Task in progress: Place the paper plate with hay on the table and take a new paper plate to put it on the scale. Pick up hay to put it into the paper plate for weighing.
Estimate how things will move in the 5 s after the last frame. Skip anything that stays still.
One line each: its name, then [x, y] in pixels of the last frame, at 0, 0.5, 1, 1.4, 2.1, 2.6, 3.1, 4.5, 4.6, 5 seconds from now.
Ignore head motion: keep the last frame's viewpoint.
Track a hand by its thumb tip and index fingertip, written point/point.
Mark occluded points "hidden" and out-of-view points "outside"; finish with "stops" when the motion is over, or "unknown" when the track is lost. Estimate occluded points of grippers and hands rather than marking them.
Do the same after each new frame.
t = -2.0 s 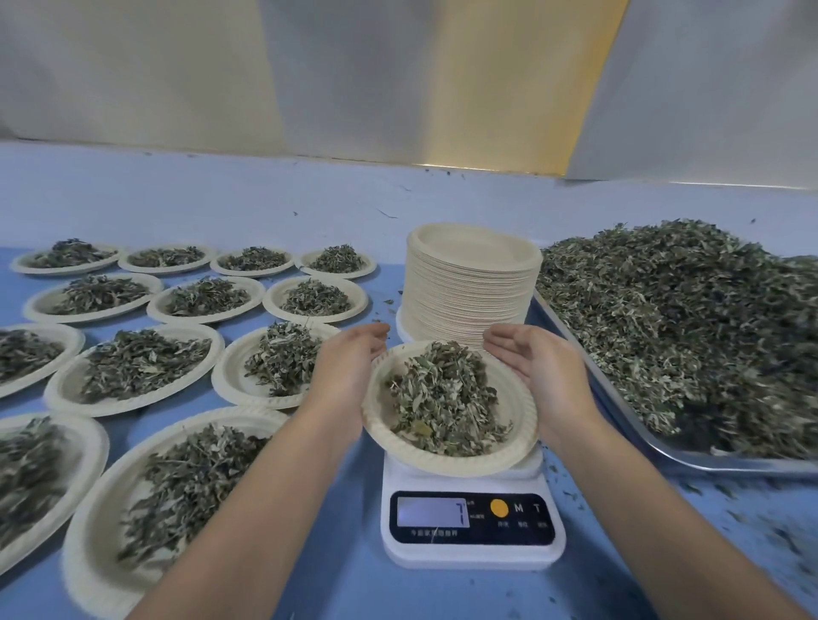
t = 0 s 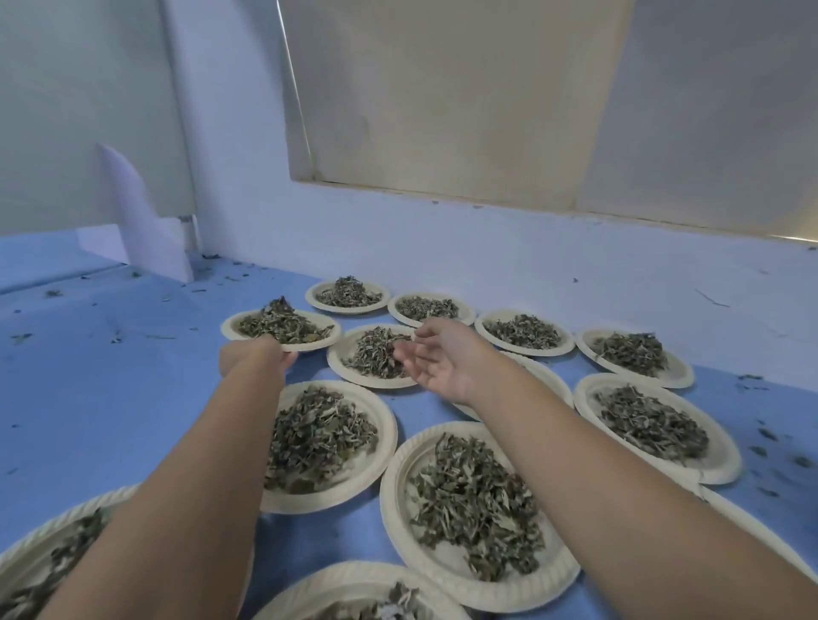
paper plate with hay: [280, 329] [295, 325] [310, 322] stops
right hand: [414, 341]/[406, 339] [423, 344]/[420, 338] [460, 350]/[452, 342] [643, 384]/[636, 375] outside outside outside unknown

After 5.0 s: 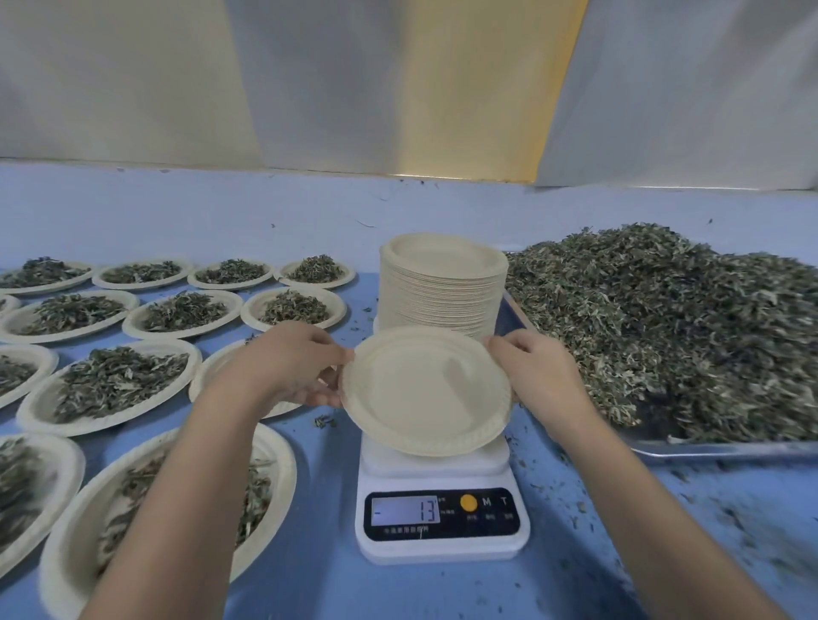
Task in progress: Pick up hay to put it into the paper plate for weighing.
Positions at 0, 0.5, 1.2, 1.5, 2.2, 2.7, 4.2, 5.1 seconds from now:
beige paper plate: [427, 390] [425, 408] stops
handful of dried hay: hidden hidden hidden hidden hidden hidden [550, 265] [410, 332]
left hand: [352, 353]/[350, 365] [350, 357]/[344, 387] [476, 321]/[487, 335] [558, 287]/[584, 305] [554, 288]/[574, 299] [547, 286]/[569, 299] [473, 288]/[492, 293] [403, 295]/[416, 301]
right hand: [483, 334]/[492, 365] [488, 359]/[506, 380] [579, 356]/[609, 331] [563, 379]/[620, 350] [549, 336]/[575, 316] [550, 341]/[559, 325] [572, 227]/[546, 234] [381, 341]/[413, 283]

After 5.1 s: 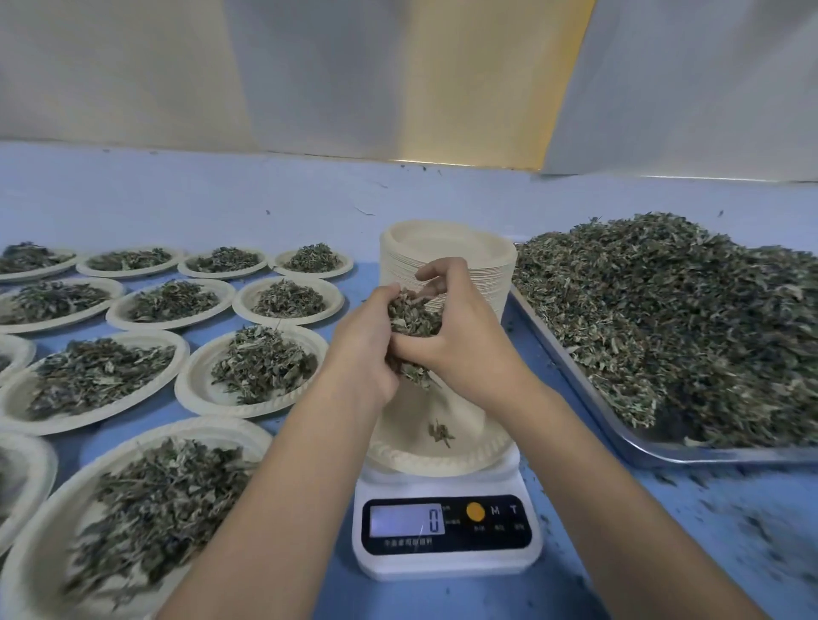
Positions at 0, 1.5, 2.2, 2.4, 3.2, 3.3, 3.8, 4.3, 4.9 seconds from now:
handful of dried hay: [413, 326] [370, 318] [381, 321] [397, 320] [371, 319] [369, 319] [362, 323] stops
left hand: [406, 285]/[419, 292] [368, 285]/[373, 283] [376, 288]/[403, 292] [378, 283]/[404, 284] [357, 288]/[373, 288] [355, 290]/[373, 290] [351, 295]/[366, 293] stops
right hand: [381, 336]/[416, 273] [421, 286]/[403, 302] [373, 323]/[380, 288] [377, 335]/[372, 296] [417, 312]/[415, 319] [415, 307]/[416, 323] [426, 315]/[422, 337] [439, 311]/[399, 321] [430, 287]/[406, 289]

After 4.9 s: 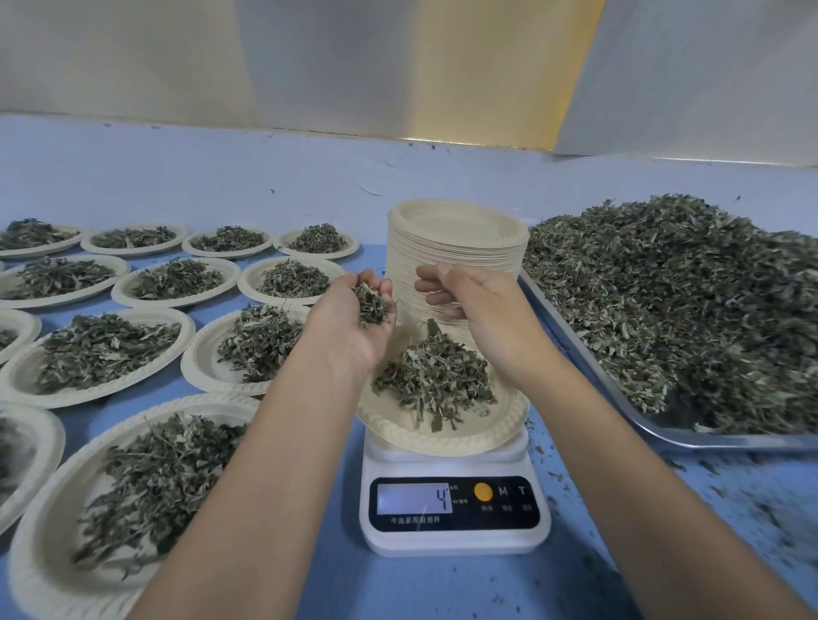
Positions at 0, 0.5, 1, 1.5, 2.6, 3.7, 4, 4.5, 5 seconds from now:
handful of dried hay: [371, 303] [393, 295] [410, 285] [429, 310] [434, 376] stops
left hand: [363, 276]/[377, 272] [378, 261]/[401, 266] [381, 261]/[402, 263] [356, 259]/[375, 261] [355, 268]/[375, 269] [390, 259]/[419, 258] [406, 264]/[432, 263] [405, 253]/[435, 255] [436, 276]/[460, 269]
right hand: [440, 266]/[415, 268] [389, 316]/[388, 277] [428, 286]/[429, 277] [432, 288]/[424, 287] [436, 297]/[416, 299] [386, 315]/[385, 277] [396, 309]/[396, 295] [456, 278]/[443, 288] [458, 269]/[448, 282]

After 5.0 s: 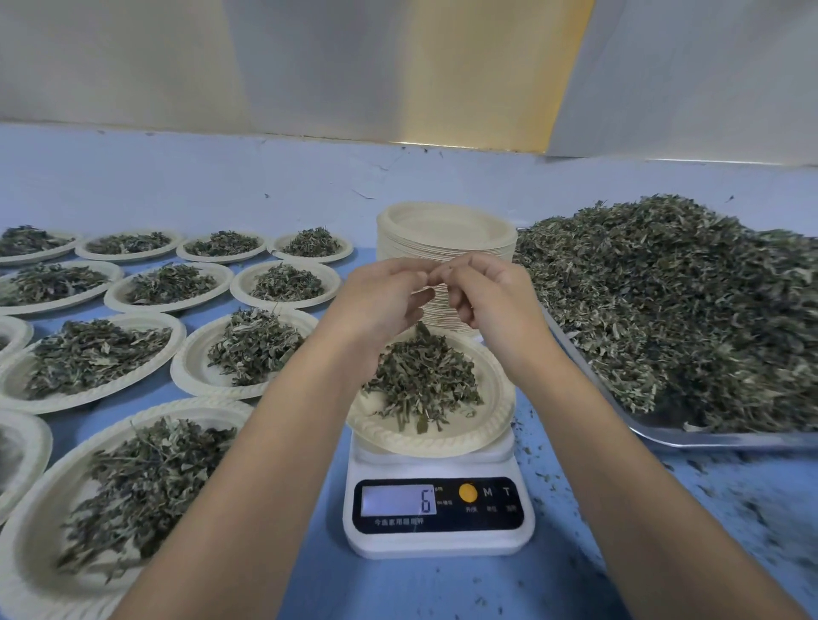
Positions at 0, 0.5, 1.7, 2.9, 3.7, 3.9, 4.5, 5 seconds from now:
small pinch of dried hay: hidden hidden [602, 314] [398, 293] [390, 288] [398, 293] [395, 293] [402, 300]
left hand: [422, 278]/[446, 271] [529, 295]/[548, 281] [536, 317]/[544, 313] [388, 276]/[402, 262] [389, 266]/[404, 258] [398, 269]/[415, 263] [396, 261]/[414, 259] [406, 281]/[419, 251]
right hand: [444, 271]/[433, 284] [564, 303]/[566, 321] [594, 313]/[585, 299] [428, 291]/[421, 280] [421, 278]/[411, 278] [420, 276]/[408, 267] [411, 283]/[410, 262] [422, 290]/[423, 279]

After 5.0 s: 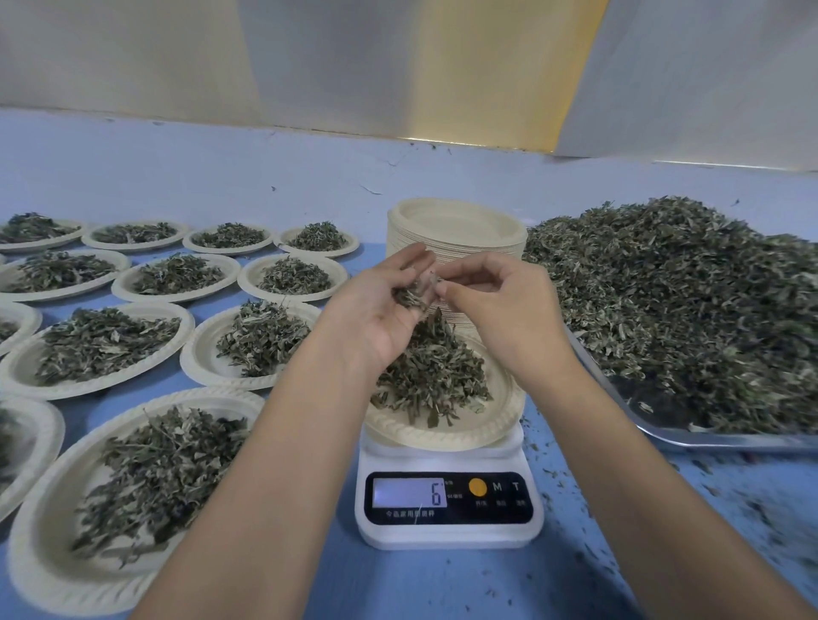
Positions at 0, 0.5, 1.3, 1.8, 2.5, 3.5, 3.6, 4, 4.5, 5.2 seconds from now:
small pinch of dried hay: [414, 295] [384, 289] [396, 293] [420, 288] [484, 290] [646, 356] [642, 368] hidden hidden hidden
left hand: [418, 276]/[431, 246] [390, 273]/[401, 244] [400, 274]/[415, 250] [426, 273]/[452, 253] [491, 273]/[503, 246] [657, 300]/[667, 308] [656, 305]/[674, 312] [610, 285]/[633, 289] [438, 264]/[464, 253] [356, 315]/[377, 302]
right hand: [434, 286]/[436, 274] [442, 271]/[441, 268] [441, 275]/[430, 283] [410, 294]/[421, 264] [534, 265]/[520, 248] [653, 326]/[645, 317] [656, 326]/[645, 318] [630, 305]/[617, 283] [514, 303]/[489, 287] [499, 323]/[473, 311]

